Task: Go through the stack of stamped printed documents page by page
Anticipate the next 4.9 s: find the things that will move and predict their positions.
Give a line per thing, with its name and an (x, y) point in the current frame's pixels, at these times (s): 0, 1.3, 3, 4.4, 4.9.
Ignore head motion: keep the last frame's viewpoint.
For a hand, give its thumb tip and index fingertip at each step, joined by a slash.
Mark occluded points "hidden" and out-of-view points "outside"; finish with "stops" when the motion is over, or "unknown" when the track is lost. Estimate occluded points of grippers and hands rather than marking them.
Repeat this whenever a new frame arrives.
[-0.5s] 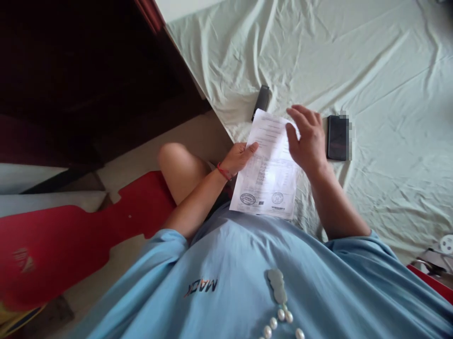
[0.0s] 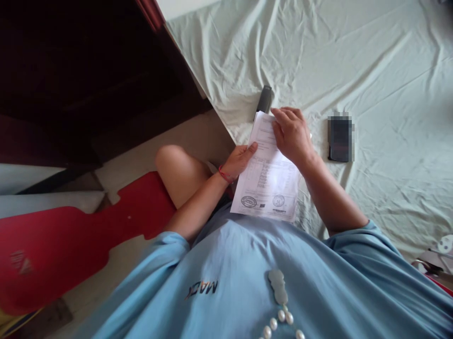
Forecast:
stack of stamped printed documents: (268, 169) (266, 172) (277, 164) stops
left hand: (260, 140)/(263, 157) (250, 134)/(255, 142) (254, 127)/(251, 130) unknown
right hand: (274, 123)/(265, 112) (254, 118)/(258, 131) (278, 120)/(282, 125) (272, 118)/(255, 110) (272, 117)/(255, 110)

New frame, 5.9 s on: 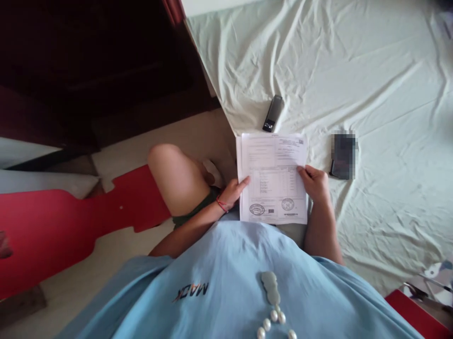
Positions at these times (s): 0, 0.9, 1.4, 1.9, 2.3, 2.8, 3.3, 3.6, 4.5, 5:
stack of stamped printed documents: (273, 179) (235, 166) (188, 94) (295, 181) (283, 180) (290, 177) (285, 171) (285, 163) (284, 177) (284, 182)
stamped printed sheet: hidden (292, 170) (286, 174) (264, 152) hidden hidden hidden hidden hidden hidden
left hand: (252, 177)/(254, 180) (227, 167)/(226, 167) (168, 142)/(164, 120) (271, 169)/(268, 176) (262, 172)/(256, 181) (266, 171)/(256, 161) (265, 172)/(266, 169) (262, 165)/(265, 162) (269, 169)/(272, 162) (271, 174)/(273, 165)
right hand: (298, 168)/(307, 180) (316, 166)/(317, 176) (309, 167)/(314, 178) (303, 182)/(301, 177) (320, 165)/(309, 175) (313, 174)/(309, 170) (306, 173)/(299, 169) (302, 180)/(295, 177) (307, 168)/(308, 156) (280, 137)/(270, 132)

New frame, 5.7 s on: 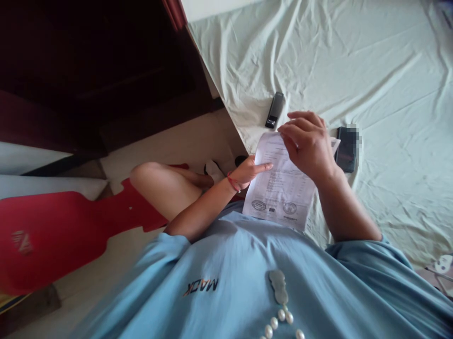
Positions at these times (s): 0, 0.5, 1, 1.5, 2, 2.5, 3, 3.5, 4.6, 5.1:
stack of stamped printed documents: (285, 180) (286, 180) (285, 180) (285, 180) (285, 178) (285, 178) (284, 177) (282, 175) (273, 173) (274, 177)
left hand: (277, 166)/(278, 159) (277, 166)/(279, 159) (265, 147)/(275, 157) (265, 144)/(275, 155) (264, 143)/(275, 162) (273, 150)/(278, 158) (268, 143)/(271, 154) (271, 155)/(275, 156) (259, 167)/(258, 174) (261, 167)/(261, 171)
right hand: (285, 133)/(273, 134) (286, 136)/(277, 132) (290, 133)/(281, 135) (292, 134)/(285, 135) (292, 132)/(280, 126) (288, 134)/(275, 130) (284, 132)/(271, 126) (290, 128)/(289, 136) (268, 182)/(263, 166) (264, 167)/(257, 149)

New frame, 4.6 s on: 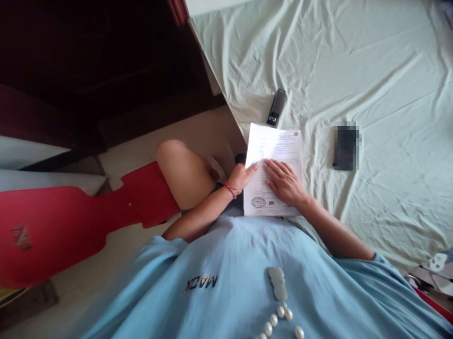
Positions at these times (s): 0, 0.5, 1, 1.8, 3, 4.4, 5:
left hand: (259, 164)/(258, 171) (262, 164)/(261, 169) (259, 162)/(263, 169) (259, 174)/(262, 177) (257, 179)/(259, 179) (249, 173)/(255, 177) (244, 146)/(247, 154)
right hand: (268, 179)/(263, 163) (264, 164)/(257, 147) (282, 148)/(282, 134) (294, 145)/(290, 133) (302, 150)/(302, 151) (284, 158)/(273, 155) (285, 157)/(275, 153)

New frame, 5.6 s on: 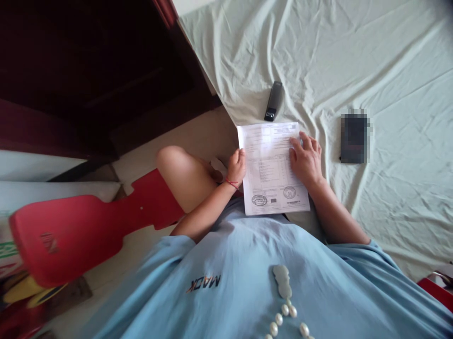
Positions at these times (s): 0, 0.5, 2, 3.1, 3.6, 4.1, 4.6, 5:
left hand: (245, 146)/(245, 158) (249, 149)/(249, 162) (248, 149)/(252, 161) (250, 166)/(256, 171) (250, 172)/(255, 180) stops
right hand: (292, 150)/(288, 141) (259, 131)/(250, 126) (253, 127)/(250, 133) (285, 146)/(285, 129) (285, 146)/(285, 130) (249, 188)/(245, 166) (295, 165)/(298, 146) (255, 183)/(247, 162)

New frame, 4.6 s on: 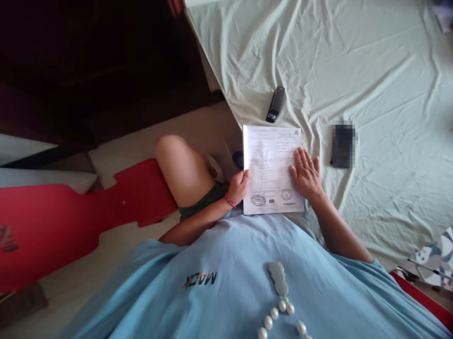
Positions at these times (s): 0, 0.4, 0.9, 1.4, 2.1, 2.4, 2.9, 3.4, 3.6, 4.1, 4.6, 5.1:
stack of stamped printed documents: (273, 170) (273, 171) (275, 172) (278, 177) (278, 175) (278, 175) (279, 165) (282, 163) (282, 162) (282, 161) (280, 164) (279, 166)
left hand: (251, 169)/(248, 181) (251, 169)/(249, 180) (253, 170)/(250, 182) (258, 172)/(252, 183) (258, 172)/(254, 183) (264, 170)/(265, 180) (267, 154)/(268, 165) (268, 150)/(266, 164) (268, 149)/(266, 163) (268, 151)/(264, 165) (268, 151)/(265, 166) (265, 154)/(262, 169)
right hand: (291, 166)/(294, 149) (254, 180)/(247, 160) (291, 145)/(295, 128) (265, 149)/(261, 133) (290, 137)/(285, 130) (282, 128)/(285, 136) (279, 118)/(281, 125) (284, 115)/(284, 122) (283, 113)/(285, 119) (260, 86)/(258, 74) (256, 92)/(254, 89) (268, 78)/(264, 73)

